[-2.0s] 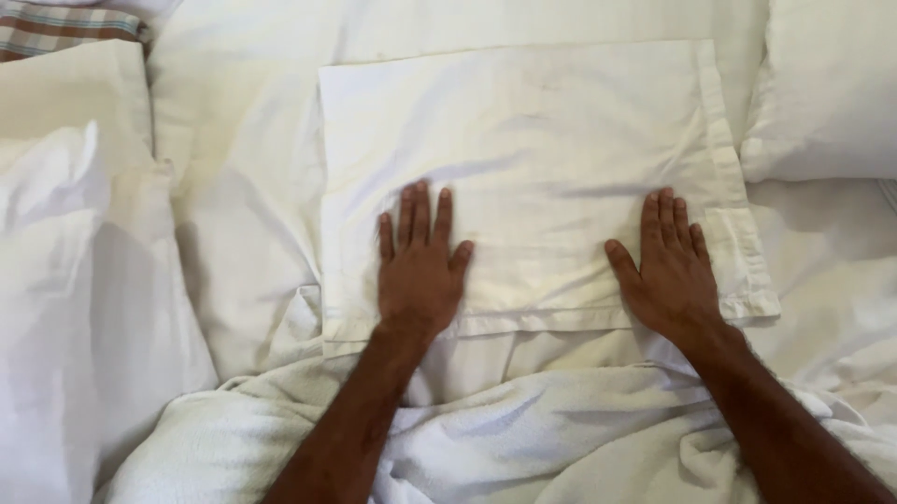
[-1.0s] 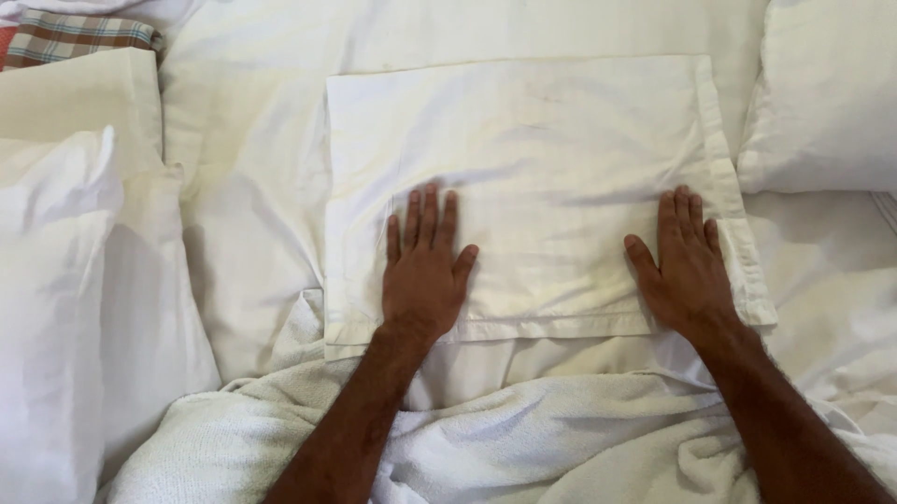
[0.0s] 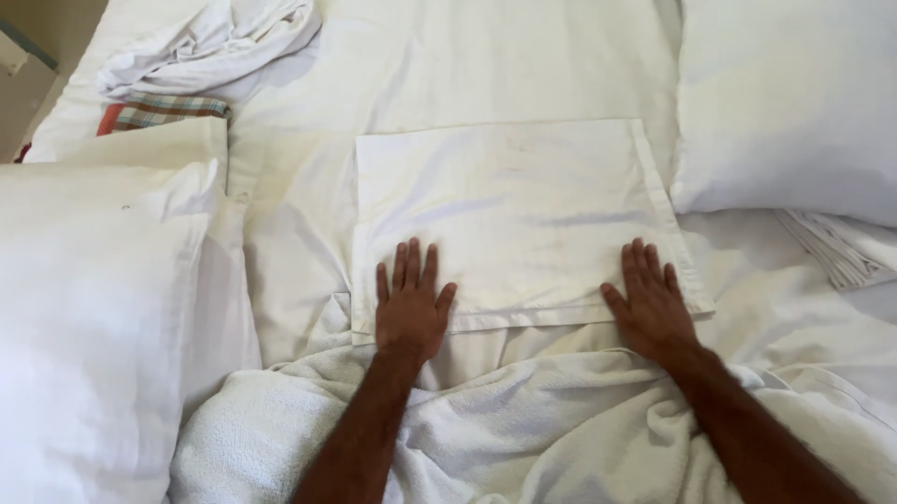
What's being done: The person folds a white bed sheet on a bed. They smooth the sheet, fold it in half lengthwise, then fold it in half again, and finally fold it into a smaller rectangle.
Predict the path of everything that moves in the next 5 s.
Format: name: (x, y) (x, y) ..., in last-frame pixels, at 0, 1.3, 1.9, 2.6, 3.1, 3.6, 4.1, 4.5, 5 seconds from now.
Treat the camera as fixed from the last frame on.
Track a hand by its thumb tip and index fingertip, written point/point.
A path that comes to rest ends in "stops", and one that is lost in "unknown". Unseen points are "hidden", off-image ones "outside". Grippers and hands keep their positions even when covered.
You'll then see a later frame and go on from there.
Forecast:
white hemmed sheet (pillowcase-sized): (519, 224) (517, 224) (528, 283) (524, 280) (523, 292) (527, 260) stops
left hand: (449, 283)/(426, 244) (364, 293)/(350, 301) (364, 370)/(328, 364) (390, 223)/(364, 197) (365, 199)/(352, 202) (388, 198)/(371, 173) (405, 217)/(392, 182) (452, 220)/(440, 183) (430, 202)/(414, 167)
right hand: (610, 283)/(639, 243) (697, 275)/(700, 281) (730, 336)/(751, 343) (644, 228)/(652, 203) (655, 192)/(656, 173) (636, 186)/(640, 161) (621, 232)/(640, 195) (595, 220)/(609, 184) (602, 205)/(621, 173)

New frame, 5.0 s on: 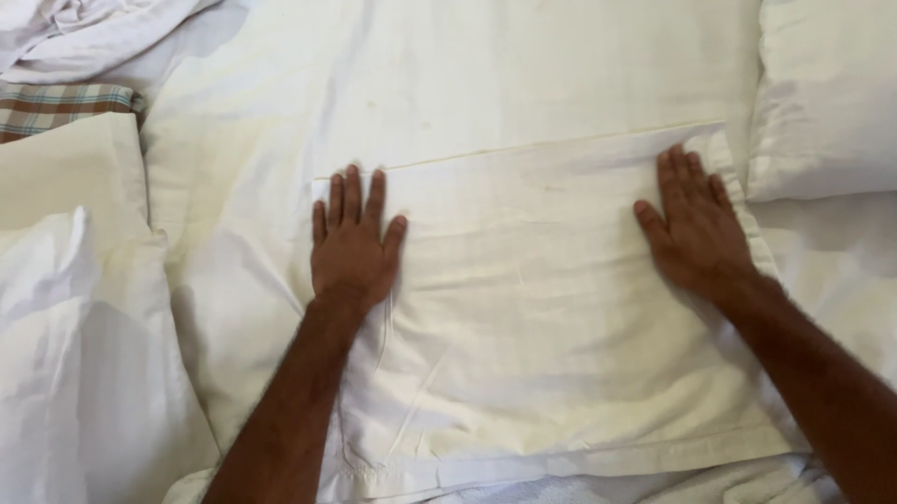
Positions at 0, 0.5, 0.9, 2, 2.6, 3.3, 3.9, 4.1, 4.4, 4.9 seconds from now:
white hemmed sheet (pillowcase-sized): (540, 301) (542, 311) (556, 365) (553, 428) (549, 421) (562, 405) (557, 354) (550, 338) (555, 328) (549, 351)
left hand: (404, 220)/(378, 172) (324, 205)/(333, 176) (279, 253)/(280, 245) outside (303, 436)/(287, 429) (347, 373)/(326, 352) (310, 313)/(303, 317) (319, 302)/(301, 297) (334, 323)/(301, 320) (317, 382)/(291, 357)
right hand: (640, 207)/(665, 155) (694, 164)/(676, 123) (787, 217)/(770, 196) (817, 443)/(824, 412) (826, 381)/(826, 360) (754, 325)/(755, 306) (786, 262)/(782, 257) (787, 245)/(790, 228) (761, 333)/(787, 320) (793, 379)/(818, 363)

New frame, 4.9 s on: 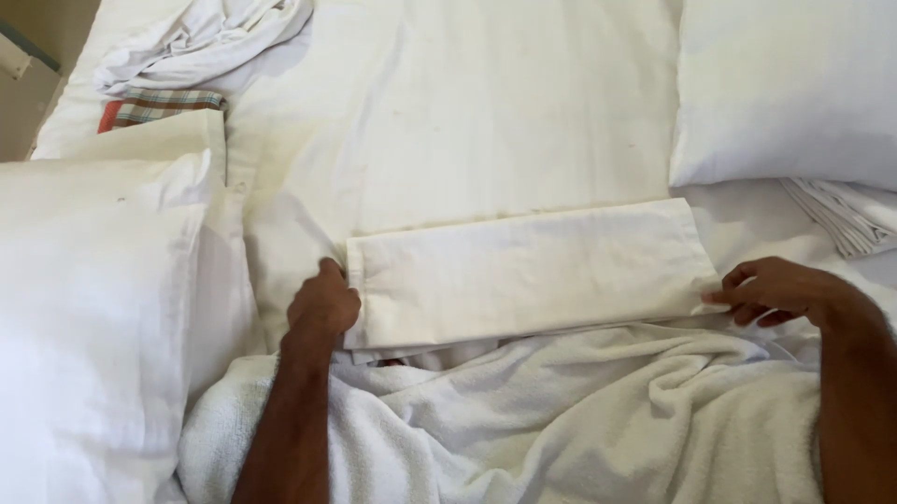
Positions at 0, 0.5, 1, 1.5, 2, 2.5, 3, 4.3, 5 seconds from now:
left hand: (351, 287)/(332, 273) (456, 260)/(449, 222) (411, 245)/(375, 214) (444, 282)/(411, 242) (420, 272)/(371, 241) (519, 315)/(503, 265) (529, 302)/(520, 256) (469, 257)/(444, 219) (416, 267)/(376, 236)
right hand: (701, 296)/(726, 295) (617, 234)/(628, 197) (649, 226)/(673, 197) (631, 267)/(670, 227) (647, 259)/(697, 236) (544, 323)/(544, 271) (535, 302)/(532, 256) (567, 248)/(590, 208) (651, 251)/(691, 222)

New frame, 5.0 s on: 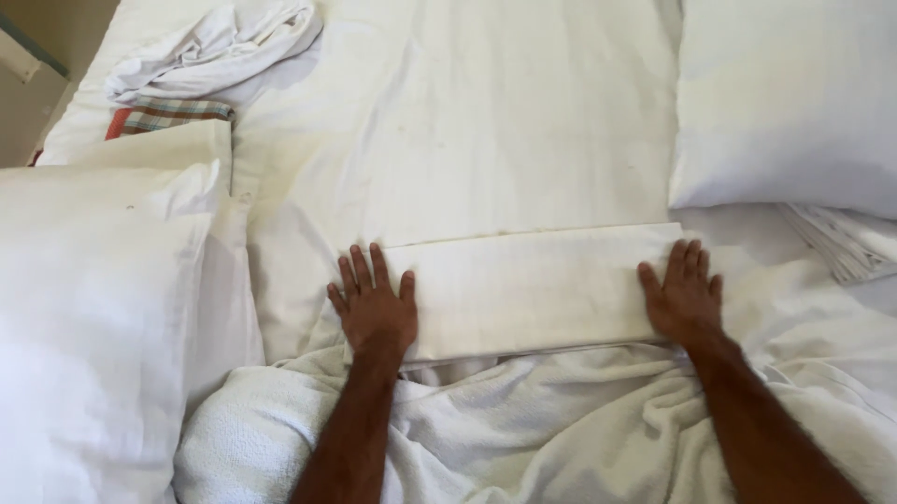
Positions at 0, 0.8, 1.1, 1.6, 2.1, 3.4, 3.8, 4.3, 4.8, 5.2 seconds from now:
white hemmed sheet (pillowcase-sized): (526, 291) (526, 291) (532, 285) (514, 281) (430, 293) (432, 300) (440, 299) stops
left hand: (413, 275)/(375, 244) (574, 253)/(540, 219) (574, 255)/(541, 220) (470, 217)/(467, 217) (364, 271)/(353, 281) (362, 294)/(334, 265) (364, 306)/(338, 261) (433, 283)/(412, 246) (415, 280)/(379, 245) (428, 306)/(387, 264)
right hand: (644, 264)/(683, 237) (674, 274)/(691, 278) (682, 265)/(682, 275) (625, 239)/(624, 212) (436, 316)/(442, 273) (502, 353)/(522, 296) (536, 352)/(535, 307) (480, 286)/(486, 243) (493, 278)/(516, 241) (487, 325)/(518, 273)

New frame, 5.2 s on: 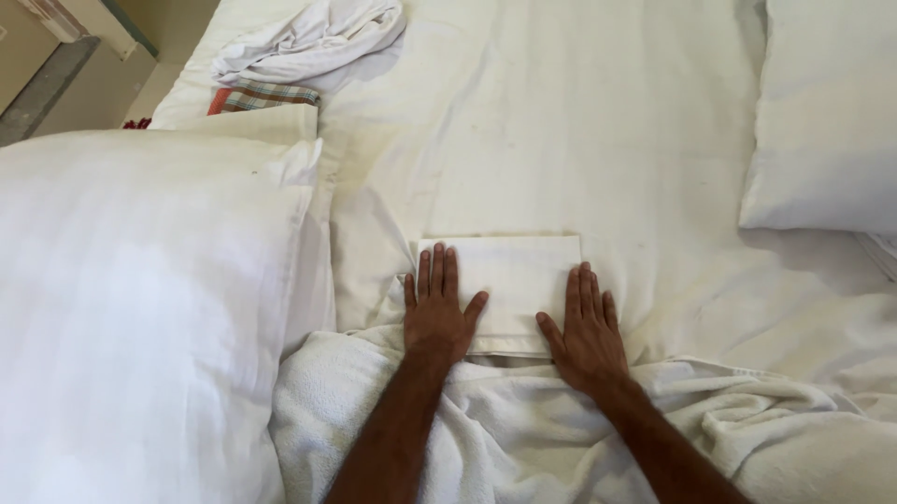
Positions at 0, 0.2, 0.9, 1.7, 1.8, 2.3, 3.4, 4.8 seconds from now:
white hemmed sheet (pillowcase-sized): (502, 293) (502, 293) (506, 283) (570, 269) (570, 269) (570, 269) (570, 269) (577, 275)
left hand: (484, 292)/(447, 248) (461, 276)/(419, 243) (439, 247)/(417, 241) (494, 287)/(499, 276) (515, 272)/(512, 250) (543, 268)/(521, 225) (533, 254)/(502, 214) (512, 283)/(492, 273)
right hand: (539, 316)/(575, 269) (554, 307)/(588, 269) (564, 278)/(576, 265) (693, 317)/(668, 296) (672, 298)/(660, 278) (594, 296)/(613, 249) (596, 265)/(621, 225) (651, 282)/(655, 288)

